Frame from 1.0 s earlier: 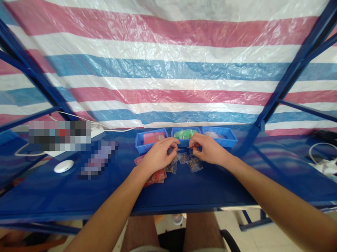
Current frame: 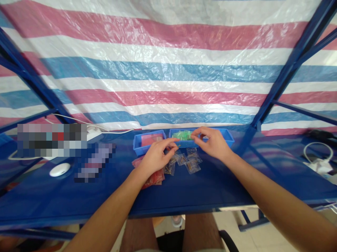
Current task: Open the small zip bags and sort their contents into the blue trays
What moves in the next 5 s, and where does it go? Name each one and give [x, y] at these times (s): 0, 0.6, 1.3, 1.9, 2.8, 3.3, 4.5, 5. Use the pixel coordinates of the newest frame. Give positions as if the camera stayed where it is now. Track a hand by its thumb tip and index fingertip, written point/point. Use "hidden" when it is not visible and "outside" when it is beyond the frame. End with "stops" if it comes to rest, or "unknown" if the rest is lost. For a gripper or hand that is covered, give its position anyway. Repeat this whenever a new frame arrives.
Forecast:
small clear zip bag: [189, 141] [204, 130] [182, 150] [180, 156] [179, 144] [179, 144] [179, 143] [177, 148]
left hand: [177, 148]/[181, 141] [174, 144]/[176, 141] [176, 143]/[176, 138] [181, 148]/[178, 140] [175, 142]/[173, 137] [176, 145]/[171, 139] [177, 144]/[173, 132] [177, 142]/[174, 135]
right hand: [195, 138]/[192, 137] [208, 123]/[209, 121] [186, 147]/[187, 141] [183, 150]/[179, 147] [183, 145]/[180, 143] [184, 144]/[182, 140] [183, 145]/[181, 143] [180, 153]/[177, 149]

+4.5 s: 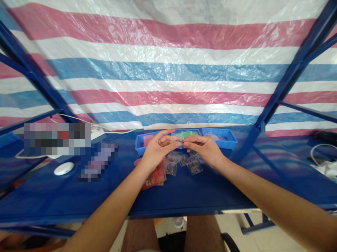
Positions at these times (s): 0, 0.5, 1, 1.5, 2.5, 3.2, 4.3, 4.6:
small clear zip bag: [182, 143] [179, 148] [180, 148] [180, 148] [182, 148] [181, 143] [181, 158] [180, 161]
left hand: [179, 144]/[175, 132] [179, 142]/[176, 135] [179, 146]/[178, 141] [180, 148]/[180, 142] [181, 149]/[180, 133] [181, 147]/[178, 134] [174, 146]/[176, 141] [175, 146]/[177, 143]
right hand: [185, 145]/[183, 143] [183, 153]/[179, 150] [185, 149]/[182, 148] [185, 149]/[180, 148] [185, 149]/[181, 147] [184, 146]/[183, 138] [184, 170]/[177, 158] [182, 172]/[173, 161]

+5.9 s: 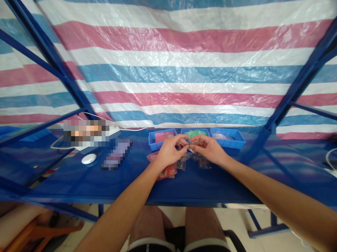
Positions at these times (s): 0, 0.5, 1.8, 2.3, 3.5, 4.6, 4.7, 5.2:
small clear zip bag: [190, 149] [189, 148] [189, 148] [191, 146] [189, 140] [191, 145] stops
left hand: [188, 147]/[190, 139] [187, 148]/[191, 139] [186, 147]/[190, 134] [193, 153]/[194, 143] [188, 145]/[188, 135] [193, 150]/[194, 141] [189, 146]/[193, 141] [189, 144]/[190, 142]
right hand: [191, 147]/[190, 142] [191, 147]/[191, 144] [191, 147]/[191, 145] [194, 142]/[197, 138] [191, 146]/[192, 143] [194, 142]/[199, 147] [194, 141]/[199, 147] [193, 144]/[192, 143]

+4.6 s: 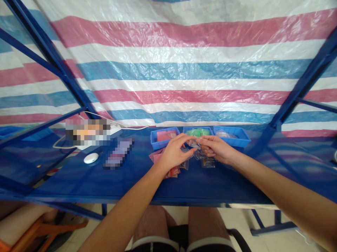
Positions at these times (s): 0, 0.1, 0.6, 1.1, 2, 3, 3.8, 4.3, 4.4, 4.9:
small clear zip bag: [195, 143] [194, 142] [193, 142] [205, 133] hidden hidden hidden hidden hidden hidden
clear zip bag with brown parts: [208, 162] [208, 162] [208, 162] [208, 162] [208, 161] [197, 145] [195, 148] [195, 149] [195, 149] [194, 146]
left hand: [196, 148]/[197, 139] [192, 145]/[196, 139] [193, 142]/[193, 140] [189, 139]/[189, 133] [189, 140]/[190, 138] [194, 146]/[196, 141] [192, 152]/[192, 151] [193, 150]/[194, 150] [193, 148]/[194, 149] [193, 145]/[195, 145]
right hand: [198, 141]/[203, 145] [198, 139]/[203, 146] [197, 143]/[195, 141] [207, 130]/[208, 130] [208, 162]/[210, 150] [197, 144]/[199, 144] [194, 150]/[198, 149] [194, 148]/[197, 146] [195, 147]/[197, 145] [196, 145]/[198, 143]

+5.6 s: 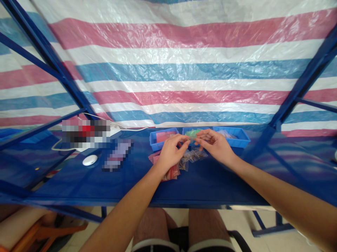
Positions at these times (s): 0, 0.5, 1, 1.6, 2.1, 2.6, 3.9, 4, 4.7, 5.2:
clear zip bag with small parts: hidden hidden hidden hidden hidden hidden [195, 153] [194, 153] [192, 144] [192, 145]
left hand: [190, 143]/[191, 141] [191, 144]/[191, 142] [190, 143]/[191, 137] [197, 150]/[196, 142] [191, 145]/[193, 137] [196, 150]/[197, 141] [188, 143]/[190, 140] [188, 143]/[190, 140] [192, 149]/[195, 140] [190, 148]/[193, 138]
right hand: [197, 141]/[197, 136] [196, 141]/[201, 139] [196, 142]/[196, 136] [196, 142]/[199, 139] [194, 145]/[194, 139] [196, 142]/[197, 141] [207, 142]/[203, 141] [197, 155]/[192, 148] [195, 146]/[194, 141] [194, 148]/[193, 140]

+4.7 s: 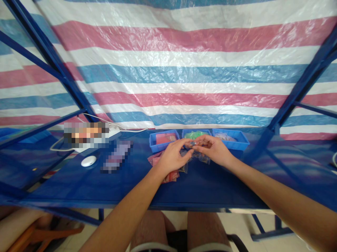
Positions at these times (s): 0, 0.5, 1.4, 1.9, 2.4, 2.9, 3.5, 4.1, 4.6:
left hand: [192, 151]/[195, 142] [190, 150]/[193, 140] [190, 154]/[196, 142] [191, 148]/[195, 141] [192, 148]/[190, 140] [190, 146]/[195, 143] stops
right hand: [195, 148]/[194, 143] [194, 150]/[193, 142] [193, 151]/[194, 147] [195, 147]/[196, 143] [195, 146]/[195, 143] [198, 146]/[195, 145] [198, 143]/[195, 142] [197, 147]/[195, 137] [197, 142]/[200, 139]

